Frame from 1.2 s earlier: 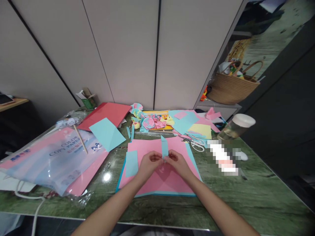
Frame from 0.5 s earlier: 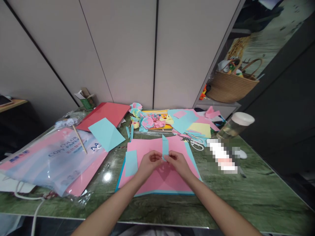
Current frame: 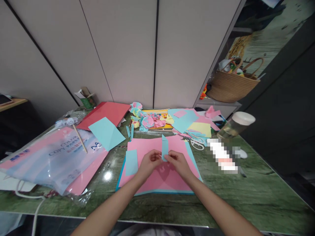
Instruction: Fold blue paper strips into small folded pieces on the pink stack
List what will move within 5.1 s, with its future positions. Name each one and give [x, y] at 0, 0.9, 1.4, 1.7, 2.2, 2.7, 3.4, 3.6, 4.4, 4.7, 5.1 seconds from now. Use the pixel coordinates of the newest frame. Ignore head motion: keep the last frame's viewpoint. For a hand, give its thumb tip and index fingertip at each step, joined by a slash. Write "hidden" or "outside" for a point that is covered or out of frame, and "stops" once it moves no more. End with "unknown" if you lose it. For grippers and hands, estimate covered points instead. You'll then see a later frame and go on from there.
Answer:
light blue folded paper strip: [165, 148] [163, 149] [166, 158] [164, 164] [166, 169] [166, 169] [165, 170] [166, 171] stops
left hand: [163, 161]/[162, 156] [163, 159]/[160, 153] [158, 154]/[159, 151] [163, 158]/[162, 158] [160, 156]/[162, 158] [161, 155]/[162, 156] [161, 156]/[162, 159] [161, 157]/[162, 160] [162, 158]/[162, 161] [163, 158]/[162, 163] [163, 161]/[162, 163]
right hand: [166, 156]/[168, 162] [168, 153]/[165, 154] [169, 157]/[169, 158] [167, 160]/[165, 156] [169, 162]/[163, 159] [168, 162]/[163, 158] [165, 159]/[166, 162] [165, 159]/[166, 162] stops

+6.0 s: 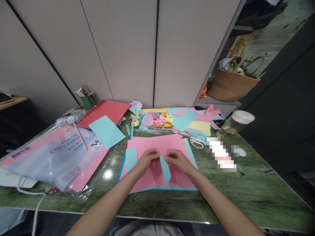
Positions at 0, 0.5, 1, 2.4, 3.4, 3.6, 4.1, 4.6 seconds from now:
light blue folded paper strip: [165, 169] [165, 175] [160, 162] [157, 163] [165, 148] stops
left hand: [160, 156]/[160, 157] [162, 158]/[161, 161] [163, 158]/[161, 152] [161, 156]/[160, 153] [158, 153]/[158, 142] [157, 154]/[159, 147] [156, 153]/[158, 151] [158, 152]/[158, 151]
right hand: [165, 158]/[166, 161] [163, 159]/[166, 163] [167, 150]/[167, 158] [166, 158]/[164, 156] [177, 149]/[176, 148] [176, 150]/[175, 149] stops

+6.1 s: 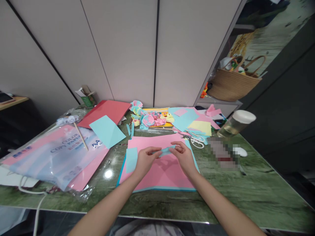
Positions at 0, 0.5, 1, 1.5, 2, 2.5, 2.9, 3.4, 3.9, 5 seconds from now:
left hand: [161, 152]/[161, 149] [161, 151]/[161, 149] [163, 154]/[162, 150] [163, 154]/[162, 151] [163, 154]/[161, 151] [161, 152]/[158, 143] [160, 151]/[159, 147] [160, 153]/[161, 148] [161, 154]/[159, 150] [164, 156]/[163, 150]

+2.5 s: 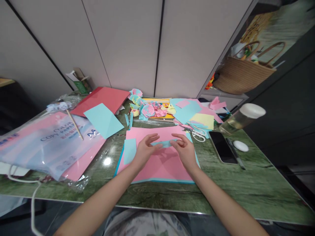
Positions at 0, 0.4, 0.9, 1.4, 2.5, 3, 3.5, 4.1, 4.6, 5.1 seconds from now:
light blue folded paper strip: [164, 144] [165, 143] [164, 144] [165, 145] [165, 146] [167, 144] [166, 141] [171, 142] [164, 145] [163, 145]
left hand: [162, 145]/[158, 135] [161, 144]/[160, 140] [161, 146]/[161, 141] [162, 147]/[160, 142] [165, 149]/[164, 142] [163, 147]/[161, 142] [161, 145]/[160, 140] [164, 147]/[165, 144] [161, 144]/[165, 143] [159, 144]/[162, 141]
right hand: [172, 141]/[172, 135] [173, 140]/[174, 134] [173, 140]/[173, 134] [172, 141]/[171, 134] [173, 142]/[175, 134] [178, 138]/[179, 131] [175, 140]/[177, 129] [173, 145]/[173, 144] [170, 148]/[168, 139] [173, 146]/[170, 144]

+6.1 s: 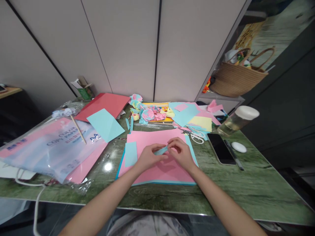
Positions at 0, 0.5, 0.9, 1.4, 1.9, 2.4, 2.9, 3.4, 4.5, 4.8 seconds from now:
left hand: [167, 157]/[166, 146] [164, 150]/[164, 145] [164, 148]/[165, 145] [163, 148]/[165, 146] [163, 148]/[165, 145] [165, 149]/[167, 147] [164, 149]/[166, 147] [165, 150]/[165, 147] stops
right hand: [170, 149]/[168, 149] [168, 145]/[167, 147] [168, 144]/[168, 148] [169, 144]/[170, 150] [169, 144]/[170, 150] [172, 142]/[171, 150] [172, 142]/[170, 150] [168, 145]/[171, 151] stops

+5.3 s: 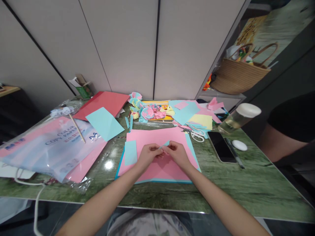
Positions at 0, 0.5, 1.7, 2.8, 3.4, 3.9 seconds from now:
right hand: [165, 147]/[170, 152] [168, 144]/[171, 148] [169, 142]/[174, 148] [168, 145]/[173, 152] [171, 141]/[174, 148] [173, 139]/[175, 146]

